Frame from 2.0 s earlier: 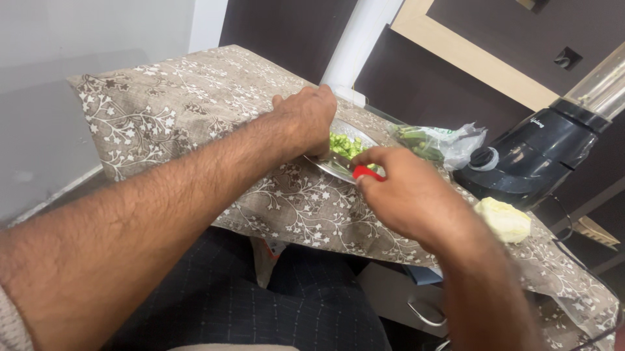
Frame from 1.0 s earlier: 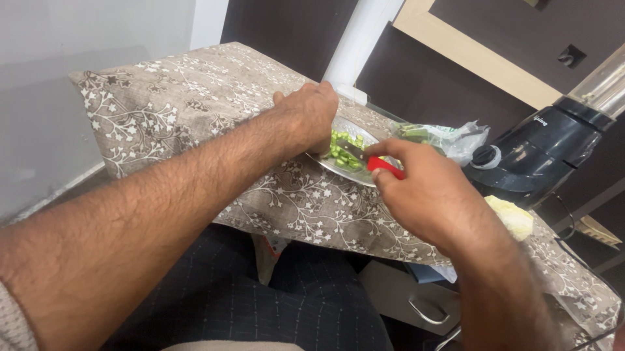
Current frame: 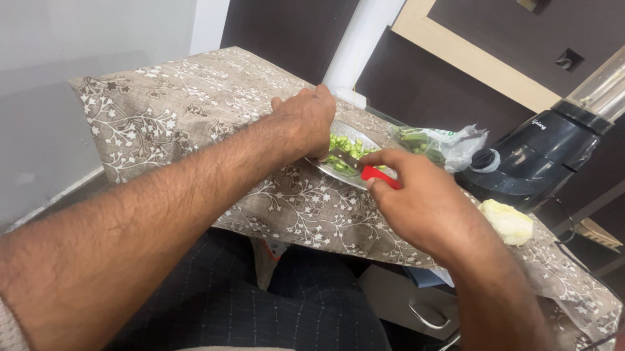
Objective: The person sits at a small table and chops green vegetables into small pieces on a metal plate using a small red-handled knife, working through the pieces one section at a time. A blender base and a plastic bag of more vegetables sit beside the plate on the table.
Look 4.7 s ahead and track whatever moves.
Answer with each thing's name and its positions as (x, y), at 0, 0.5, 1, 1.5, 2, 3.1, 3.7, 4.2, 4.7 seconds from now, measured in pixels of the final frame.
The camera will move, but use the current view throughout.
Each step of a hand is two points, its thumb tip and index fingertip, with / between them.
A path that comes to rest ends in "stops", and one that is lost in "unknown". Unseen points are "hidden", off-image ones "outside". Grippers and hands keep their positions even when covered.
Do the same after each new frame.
small red-handled knife: (365, 172) (357, 173) (357, 173) (358, 176) (362, 179) (397, 172) (387, 172) (364, 172) (360, 173)
right hand: (371, 183)/(366, 165) (364, 185)/(361, 171) (362, 184)/(364, 167) (362, 185)/(360, 172) (372, 191)/(366, 172) (408, 186)/(400, 168) (392, 185)/(393, 164) (375, 189)/(369, 167) (368, 188)/(364, 168)

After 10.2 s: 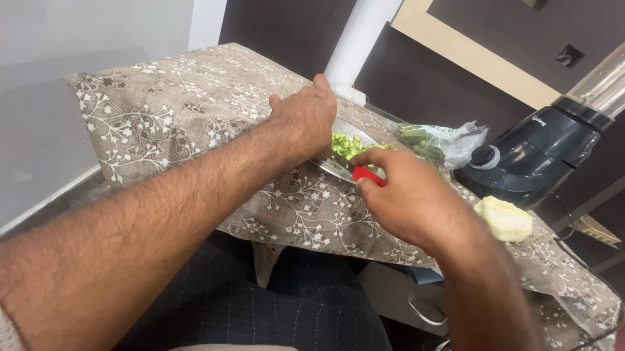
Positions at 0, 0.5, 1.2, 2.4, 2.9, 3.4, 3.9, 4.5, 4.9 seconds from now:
left hand: (320, 155)/(316, 104) (316, 158)/(312, 104) (322, 152)/(316, 97) (331, 155)/(321, 97) (321, 117)/(324, 74) (321, 117)/(325, 81) (368, 120)/(372, 86) (358, 110)/(362, 79) (319, 98)/(304, 96)
right hand: (362, 186)/(359, 169) (373, 179)/(371, 163) (362, 182)/(359, 164) (370, 177)/(372, 162) (370, 194)/(367, 169) (363, 193)/(383, 162) (383, 151)/(381, 139) (386, 147)/(387, 146) (412, 169)/(416, 162)

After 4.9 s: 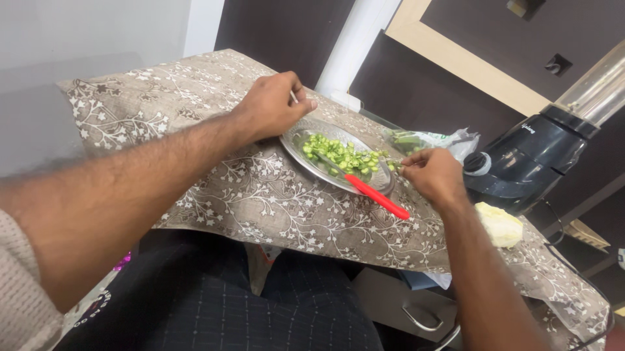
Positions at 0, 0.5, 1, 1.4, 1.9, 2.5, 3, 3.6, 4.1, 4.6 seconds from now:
small red-handled knife: (350, 177) (350, 177) (352, 180) (356, 174) (359, 173) (389, 167) (404, 186) (392, 172) (385, 179) (382, 174)
left hand: (311, 104)/(297, 103) (311, 95)/(298, 99) (306, 117)/(306, 117) (316, 142)/(318, 148) (313, 141)/(320, 144) (315, 126)/(317, 129) (314, 119)/(309, 120) (312, 120)/(306, 122) (312, 121)/(308, 121) (311, 125)/(308, 125)
right hand: (402, 172)/(406, 166) (411, 152)/(416, 149) (354, 200)/(367, 175) (363, 191)/(364, 176) (367, 189)/(367, 176) (402, 178)/(398, 169) (423, 191)/(415, 183) (412, 185)/(404, 174) (398, 185)/(397, 180) (395, 179)/(394, 174)

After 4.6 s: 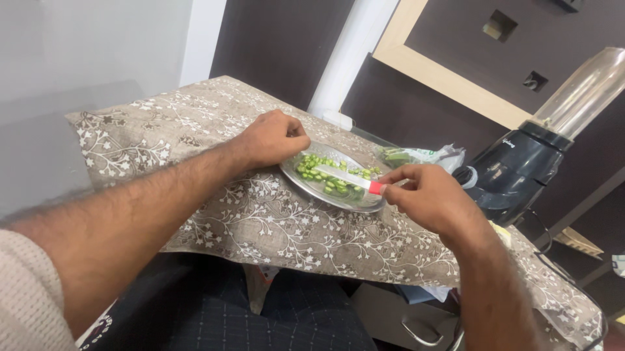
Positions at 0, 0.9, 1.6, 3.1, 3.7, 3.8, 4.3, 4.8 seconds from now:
small red-handled knife: (372, 186) (374, 182) (379, 196) (359, 176) (375, 179) (379, 172) (373, 180) (367, 174)
right hand: (383, 190)/(383, 186) (381, 185)/(381, 181) (390, 197)/(388, 194) (368, 180)/(370, 170) (384, 183)/(386, 174) (386, 179)/(389, 170) (382, 186)/(384, 177) (375, 178)/(378, 168)

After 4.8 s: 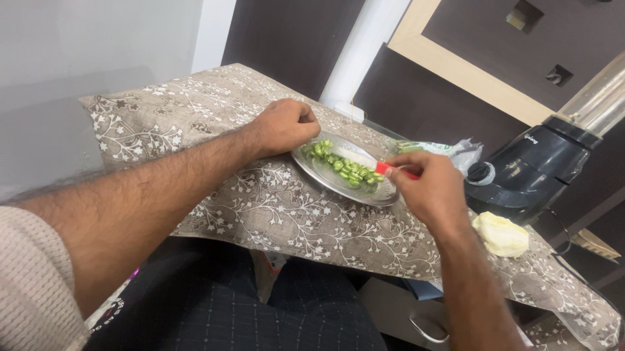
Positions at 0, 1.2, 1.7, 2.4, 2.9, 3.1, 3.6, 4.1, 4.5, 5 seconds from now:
small red-handled knife: (379, 168) (449, 193) (453, 172) (377, 141) (357, 128) (353, 130) (383, 136) (372, 178) (362, 178) (357, 178)
bunch of whole green okra pods: hidden (435, 193) (423, 172) (340, 156) (328, 147) (328, 148) (326, 150) (314, 177) (308, 174) (314, 167)
left hand: (311, 129)/(310, 129) (313, 131)/(310, 129) (313, 129)/(310, 128) (318, 138)/(319, 135) (319, 147)/(318, 142) (317, 150)/(316, 145) (312, 149)/(308, 145) (307, 176)/(297, 166) (315, 176)/(316, 164) (318, 167)/(319, 153)
right hand: (388, 172)/(391, 162) (440, 216)/(461, 220) (435, 192)/(446, 195) (360, 171)/(363, 169) (344, 155)/(347, 157) (339, 156)/(342, 157) (377, 146)/(373, 162) (369, 186)/(373, 198) (359, 185)/(365, 182) (355, 187)/(359, 173)

